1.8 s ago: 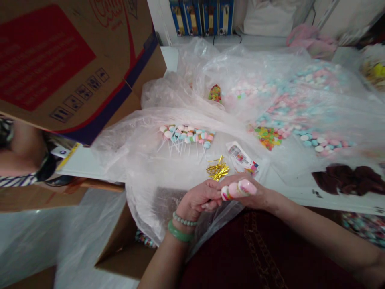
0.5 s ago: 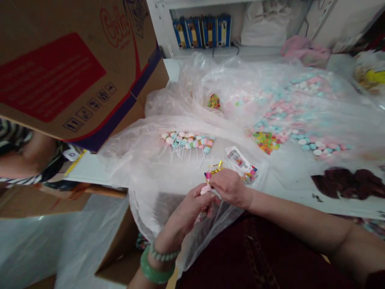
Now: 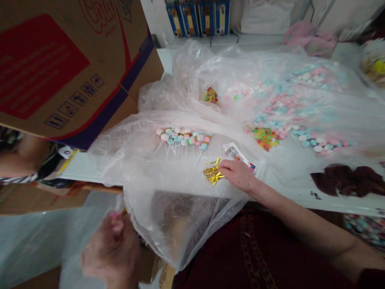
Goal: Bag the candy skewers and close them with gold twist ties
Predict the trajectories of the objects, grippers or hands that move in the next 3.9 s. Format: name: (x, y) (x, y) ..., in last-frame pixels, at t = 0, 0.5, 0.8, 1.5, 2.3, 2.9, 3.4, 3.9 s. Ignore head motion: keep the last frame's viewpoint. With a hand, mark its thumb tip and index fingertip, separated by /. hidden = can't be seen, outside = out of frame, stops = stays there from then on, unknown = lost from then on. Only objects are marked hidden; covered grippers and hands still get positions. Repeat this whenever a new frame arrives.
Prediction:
clear printed candy bag: (238, 156) (237, 162) (211, 173) (181, 178) (174, 181) (157, 176) (178, 165) (189, 160)
marshmallow skewer with green candy: hidden hidden hidden hidden hidden (202, 160) (213, 174) (219, 175)
left hand: (135, 217)/(129, 212) (144, 186)/(142, 181) (218, 169)/(219, 167) (187, 173)/(187, 178) (183, 177)/(181, 176) (165, 173)/(163, 174) (178, 162)/(181, 164) (187, 158)/(189, 159)
right hand: (224, 171)/(224, 176) (249, 157)/(246, 159) (220, 167)/(221, 171) (211, 153)/(212, 155) (178, 145)/(179, 146) (208, 176)/(210, 179) (228, 186)/(229, 194) (236, 185)/(232, 190)

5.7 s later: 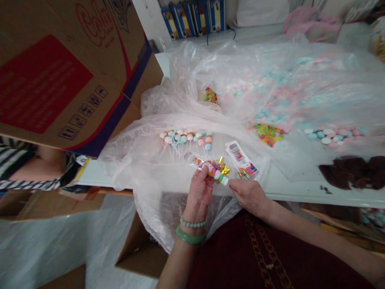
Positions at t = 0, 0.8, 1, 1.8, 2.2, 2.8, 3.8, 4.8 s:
clear printed candy bag: (202, 164) (205, 165) (206, 166) (208, 162) (203, 167) (210, 167) (205, 165) (214, 160)
marshmallow skewer with green candy: (216, 174) (222, 173) (220, 174) (210, 165) (209, 170) (212, 167) (207, 166) (214, 160)
left hand: (208, 165)/(211, 164) (211, 168)/(213, 168) (217, 170)/(218, 171) (219, 167)/(222, 166) (203, 160)/(206, 161) (213, 163)/(215, 163) (220, 168)/(224, 173) (212, 177)/(214, 183)
right hand: (234, 188)/(231, 193) (234, 183)/(235, 185) (234, 184)/(235, 187) (229, 178)/(230, 182) (229, 182)/(232, 186) (228, 180)/(230, 180) (229, 184)/(222, 183) (207, 169)/(211, 164)

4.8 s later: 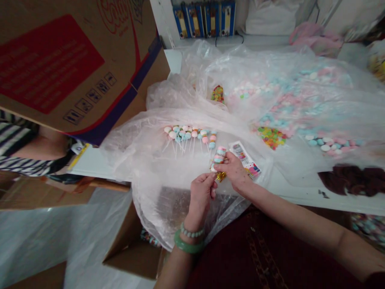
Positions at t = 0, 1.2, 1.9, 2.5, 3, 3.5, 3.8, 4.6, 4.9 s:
clear printed candy bag: (220, 157) (218, 154) (225, 161) (231, 151) (210, 195) (146, 199) hidden hidden hidden
marshmallow skewer with green candy: (220, 157) (218, 155) (225, 162) (231, 152) (210, 195) (146, 199) hidden hidden hidden
gold twist tie: hidden (219, 177) (215, 169) (216, 175) (217, 181) hidden hidden hidden hidden
clear printed candy bag: (244, 158) (244, 158) (244, 158) (244, 158) (244, 158) (244, 158) (240, 157) (205, 166) (193, 163)
left hand: (217, 174)/(218, 180) (219, 167)/(218, 177) (222, 172)/(220, 184) (218, 171)/(225, 172) (217, 180)/(224, 189) (146, 205)/(138, 191) (131, 205)/(108, 207) (210, 160)/(209, 164) (195, 156)/(196, 163)
right hand: (213, 165)/(217, 160) (220, 170)/(211, 169) (222, 178)/(220, 171) (227, 166)/(224, 172) (218, 177)/(220, 182) (215, 171)/(216, 177) (244, 155)/(247, 152) (214, 148)/(213, 151) (214, 151)/(214, 154)

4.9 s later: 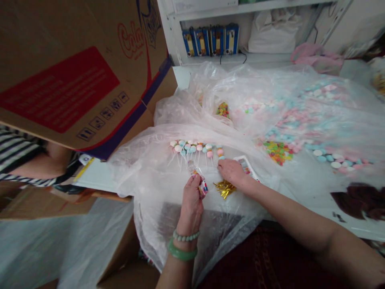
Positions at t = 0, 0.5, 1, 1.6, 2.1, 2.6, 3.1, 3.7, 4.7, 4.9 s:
clear printed candy bag: (199, 179) (200, 178) (204, 175) (205, 177) (204, 177) (203, 176) (208, 179) (214, 180) (214, 177) (215, 175)
pastel marshmallow skewer: (220, 155) (237, 168) (232, 185) (231, 185) (230, 184) (229, 187) (229, 190) (229, 188) (228, 187) (225, 185)
left hand: (201, 173)/(202, 179) (198, 175)/(197, 175) (201, 173)/(202, 173) (201, 175)/(201, 175) (202, 175)/(202, 175) (201, 174)/(202, 174) (207, 175)/(207, 174) (215, 176)/(216, 179) (219, 177)/(217, 173) (224, 179)/(225, 176)
right hand: (219, 165)/(220, 168) (251, 181)/(250, 185) (249, 196)/(247, 201) (250, 197)/(249, 201) (251, 198)/(246, 201) (250, 201)/(246, 204) (248, 201)/(245, 203) (244, 199)/(245, 201) (240, 198)/(242, 201) (238, 199)/(240, 199)

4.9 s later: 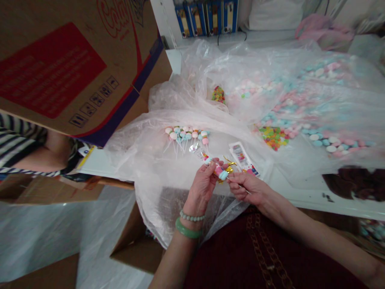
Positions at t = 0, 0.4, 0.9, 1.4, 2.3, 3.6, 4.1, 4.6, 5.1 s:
pastel marshmallow skewer: (216, 168) (213, 164) (214, 167) (217, 167) (216, 167) (210, 164) (208, 162) (212, 162) (209, 158)
left hand: (216, 162)/(217, 160) (214, 160)/(219, 162) (205, 158)/(205, 158) (212, 160)/(212, 161) (213, 160)/(215, 162) (233, 173)/(229, 172) (224, 161)/(228, 163) (226, 172)/(227, 181) (211, 170)/(211, 176)
right hand: (229, 181)/(231, 182) (226, 173)/(227, 178) (228, 176)/(227, 180) (231, 177)/(233, 176) (229, 177)/(230, 182) (231, 174)/(222, 175) (226, 174)/(222, 174) (227, 170)/(227, 166) (224, 154)/(224, 159)

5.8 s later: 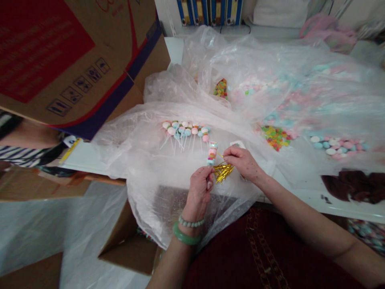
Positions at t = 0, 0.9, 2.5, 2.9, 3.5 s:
clear printed candy bag: (212, 155) (228, 182) (113, 214) hidden hidden
pastel marshmallow skewer: (212, 156) (228, 182) (113, 214) hidden hidden
clear printed candy bag: (238, 147) (238, 147) (238, 147) (246, 162) (218, 178)
left hand: (213, 167)/(212, 173) (221, 188)/(218, 196) (136, 214)/(130, 209) unknown
right hand: (224, 159)/(223, 162) (218, 192)/(221, 192) (234, 164)/(236, 168) (257, 161)/(254, 163) (215, 168)/(215, 170)

